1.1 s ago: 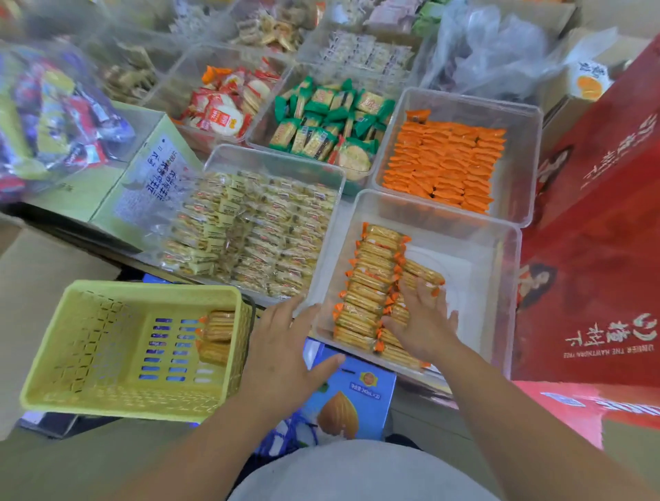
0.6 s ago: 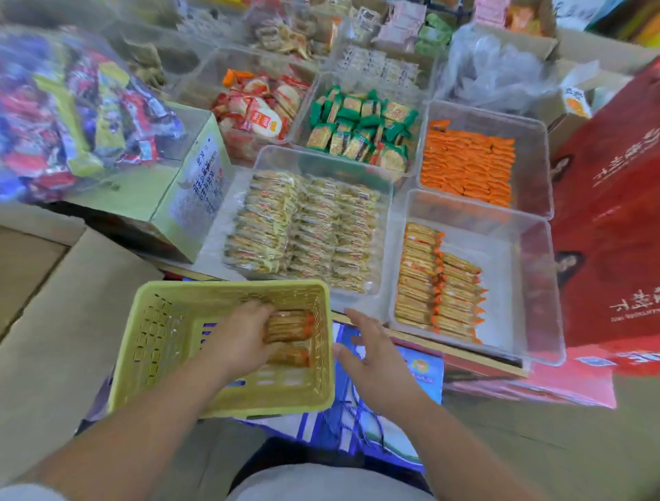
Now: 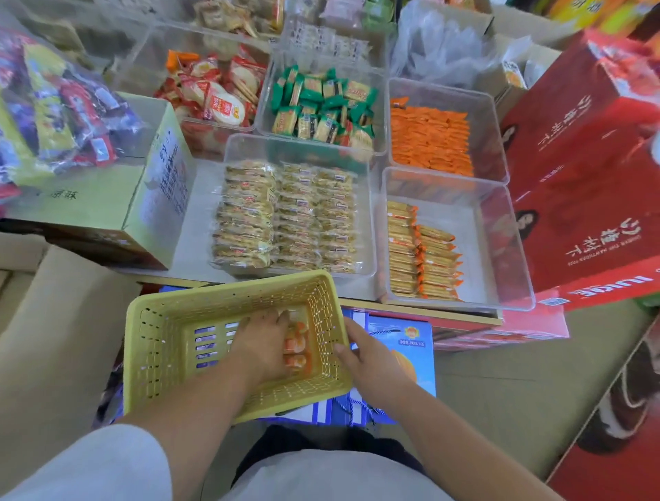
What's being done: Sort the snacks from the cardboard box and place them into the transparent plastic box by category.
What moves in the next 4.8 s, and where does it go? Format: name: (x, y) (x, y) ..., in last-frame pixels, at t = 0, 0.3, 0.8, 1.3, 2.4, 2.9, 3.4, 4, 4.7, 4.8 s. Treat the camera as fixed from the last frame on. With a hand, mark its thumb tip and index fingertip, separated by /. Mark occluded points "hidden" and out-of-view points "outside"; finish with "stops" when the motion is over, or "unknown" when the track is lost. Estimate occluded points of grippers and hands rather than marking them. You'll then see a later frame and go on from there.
yellow plastic basket: (235, 346) (237, 345) (236, 345) (231, 340) (223, 351) stops
bunch of orange-ended biscuit packets: (292, 346) (293, 352) (296, 359) (290, 359) (266, 332) (380, 310) (486, 267) (468, 233) (443, 217) (443, 217)
left hand: (291, 370)/(285, 312) (294, 371)/(286, 327) (297, 380)/(289, 337) (293, 374)/(285, 348) (280, 372)/(268, 327) (366, 307)/(373, 288) (480, 266)/(480, 256) (457, 232)/(460, 224) (437, 256)/(425, 226) (438, 258)/(424, 230)
right hand: (338, 340)/(325, 326) (337, 340)/(325, 326) (343, 340)/(332, 330) (338, 340)/(328, 338) (356, 318)/(346, 319) (385, 297)/(380, 286) (485, 268)/(454, 261) (464, 241)/(457, 211) (440, 233)/(443, 202) (435, 228)/(440, 204)

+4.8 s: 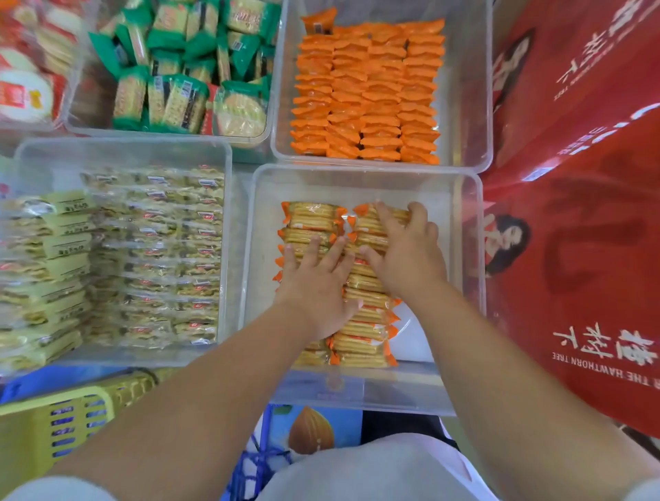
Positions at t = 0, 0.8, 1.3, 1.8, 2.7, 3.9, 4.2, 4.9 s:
bunch of orange-ended biscuit packets: (379, 225) (371, 222) (376, 225) (360, 225) stops
left hand: (363, 294)/(352, 246) (370, 308)/(363, 251) (362, 309)/(361, 255) (308, 314)/(275, 249) (305, 309)/(279, 254) (352, 287)/(316, 239) (341, 272)/(315, 230) (334, 253)/(315, 208)
right hand: (366, 244)/(378, 202) (364, 232)/(376, 213) (350, 244)/(364, 214) (372, 219)/(398, 204) (325, 297)/(352, 249) (345, 327)/(358, 288) (352, 258)/(378, 218) (333, 251)/(343, 208)

